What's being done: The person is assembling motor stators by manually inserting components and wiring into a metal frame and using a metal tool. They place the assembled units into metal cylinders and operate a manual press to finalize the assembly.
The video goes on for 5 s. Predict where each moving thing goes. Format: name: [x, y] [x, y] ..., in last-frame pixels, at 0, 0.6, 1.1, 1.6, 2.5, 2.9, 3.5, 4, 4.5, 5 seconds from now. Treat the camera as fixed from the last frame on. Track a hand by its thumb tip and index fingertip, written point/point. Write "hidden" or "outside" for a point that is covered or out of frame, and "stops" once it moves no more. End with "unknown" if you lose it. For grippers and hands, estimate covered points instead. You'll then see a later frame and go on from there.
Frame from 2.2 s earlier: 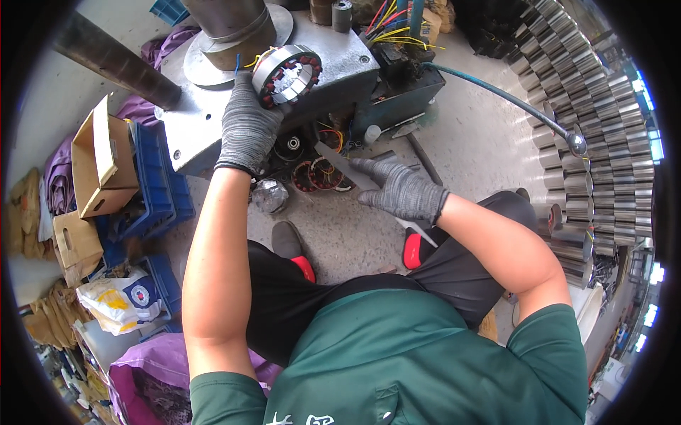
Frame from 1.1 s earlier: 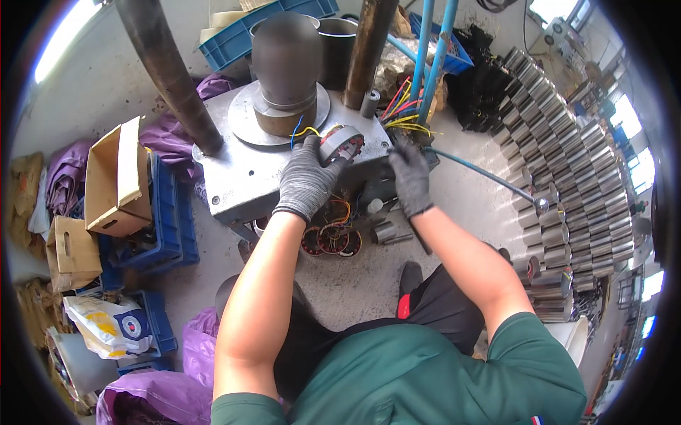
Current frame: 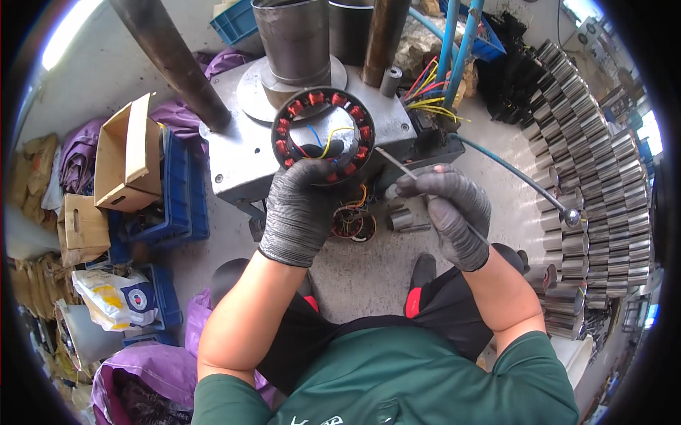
stator ring with copper coils and colored wires: [323, 134] [337, 139] [358, 149] [322, 136] [335, 145] [338, 143] [334, 148] [344, 145] [339, 146] [349, 145]
thin metal pick tool: [417, 181] [414, 211] [410, 221] [415, 222] [406, 222] [403, 223] [399, 225] [402, 225] [410, 224] [415, 223]
left hand: [323, 166]/[332, 144] [332, 166]/[344, 151] [365, 180]/[347, 141] [326, 165]/[331, 141] [335, 172]/[346, 148] [344, 176]/[340, 142] [330, 173]/[345, 152] [359, 171]/[343, 139] [341, 173]/[345, 151] [351, 177]/[340, 143]
right hand: [431, 205]/[414, 181] [403, 214]/[395, 196] [393, 213]/[384, 195] [408, 244]/[407, 232] [399, 231]/[389, 218] [397, 229]/[386, 218] [391, 229]/[382, 217] [389, 233]/[381, 214] [402, 230]/[391, 221] [414, 235]/[405, 225]

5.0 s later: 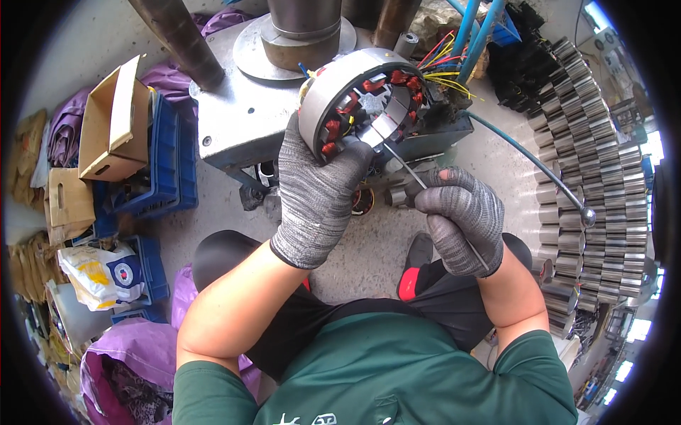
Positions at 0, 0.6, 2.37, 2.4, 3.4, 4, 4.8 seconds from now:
stator ring with copper coils and colored wires: [362, 104] [363, 110] [365, 108] [364, 108] [364, 109] [335, 102] [352, 107]
left hand: [363, 141]/[350, 102] [366, 142]/[369, 113] [368, 146]/[363, 105] [367, 145]/[363, 106] [363, 142]/[366, 105] [330, 127]/[342, 116] [354, 143]/[348, 108]
right hand: [431, 216]/[423, 203] [425, 210]/[414, 201] [425, 215]/[415, 205] [426, 215]/[416, 205] [425, 215]/[417, 206] [426, 218]/[420, 205] [416, 207]/[409, 197]

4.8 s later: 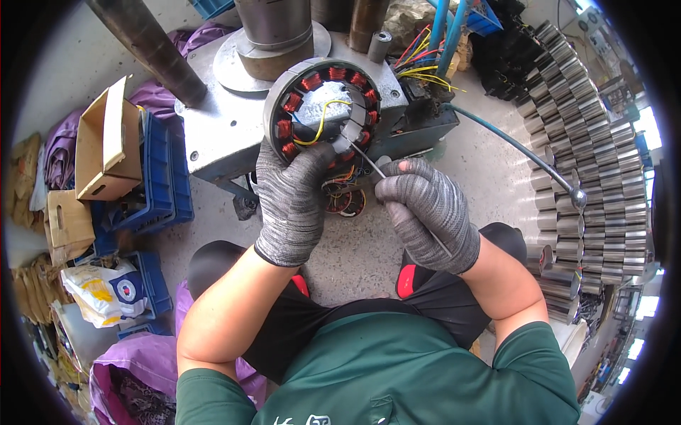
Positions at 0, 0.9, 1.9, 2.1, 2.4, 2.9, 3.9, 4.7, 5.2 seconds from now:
stator ring with copper coils and colored wires: [322, 112] [296, 110] [331, 125] [332, 127] [330, 125] [326, 123] [336, 125] [342, 128] [336, 130]
thin metal pick tool: [402, 199] [423, 187] [420, 192] [415, 193] [417, 186] [427, 197] [434, 190] [405, 185] [413, 195]
left hand: [325, 146]/[321, 112] [287, 128]/[305, 119] [321, 145]/[326, 115] [319, 149]/[320, 119] [323, 146]/[323, 120] [309, 145]/[318, 125] [325, 152]/[317, 116] [336, 155]/[330, 116] [322, 149]/[325, 118]
right hand: [393, 204]/[384, 194] [416, 205]/[405, 193] [404, 193]/[396, 180] [400, 191]/[392, 181] [405, 190]/[400, 179] [405, 194]/[403, 180] [413, 185]/[407, 174] [390, 186]/[384, 174] [396, 197]/[393, 184]

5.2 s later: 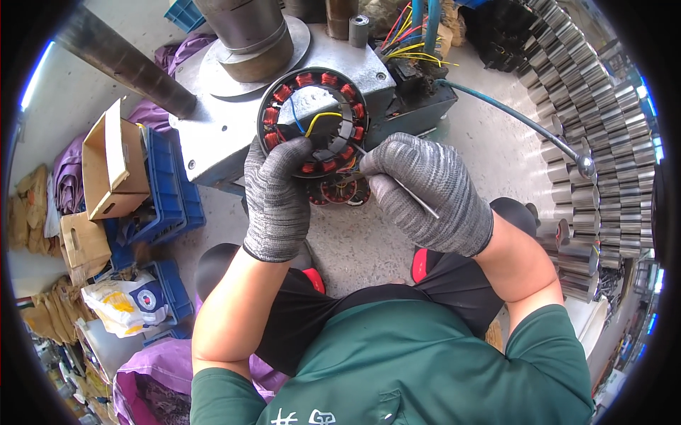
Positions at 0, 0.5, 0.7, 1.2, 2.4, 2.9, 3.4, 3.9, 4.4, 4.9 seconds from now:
stator ring with copper coils and colored wires: [313, 122] [292, 118] [293, 118] [300, 116] [344, 135] [307, 125] [305, 128] [310, 130] [307, 131] [314, 130]
thin metal pick tool: [395, 178] [422, 178] [414, 181] [455, 140] [404, 122] [434, 153] [399, 149] [391, 146] [399, 153] [421, 150]
left hand: [299, 144]/[301, 112] [272, 142]/[283, 126] [267, 148]/[281, 130] [300, 149]/[273, 111] [324, 139]/[332, 117] [296, 146]/[303, 117] [292, 143]/[304, 124] [296, 148]/[303, 135] [291, 152]/[298, 114] [304, 154]/[300, 117]
right hand: [377, 182]/[371, 169] [407, 187]/[399, 173] [400, 190]/[392, 178] [452, 139]/[436, 134] [367, 145]/[371, 108] [413, 147]/[399, 125] [380, 151]/[372, 139] [377, 146]/[364, 131] [380, 149]/[367, 135] [387, 132]/[371, 118]

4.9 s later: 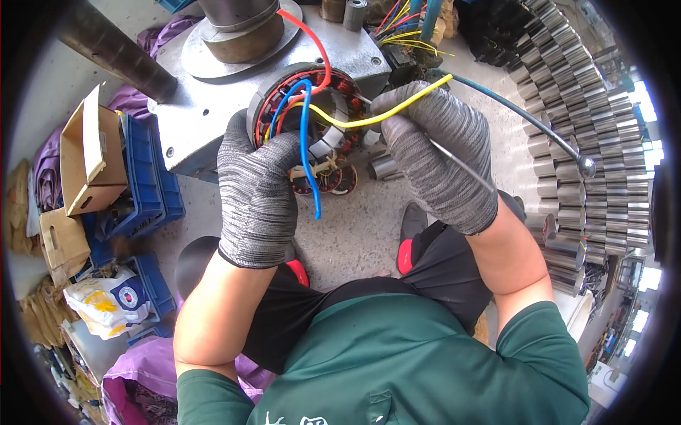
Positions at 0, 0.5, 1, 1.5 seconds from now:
thin metal pick tool: [430, 140] [403, 150] [434, 124] [409, 148]
left hand: [296, 140]/[291, 99] [295, 127]/[302, 114] [294, 128]/[297, 111] [300, 132]/[307, 109]
right hand: [393, 119]/[377, 102] [373, 128]/[370, 117] [390, 114]/[376, 105] [377, 127]/[373, 119]

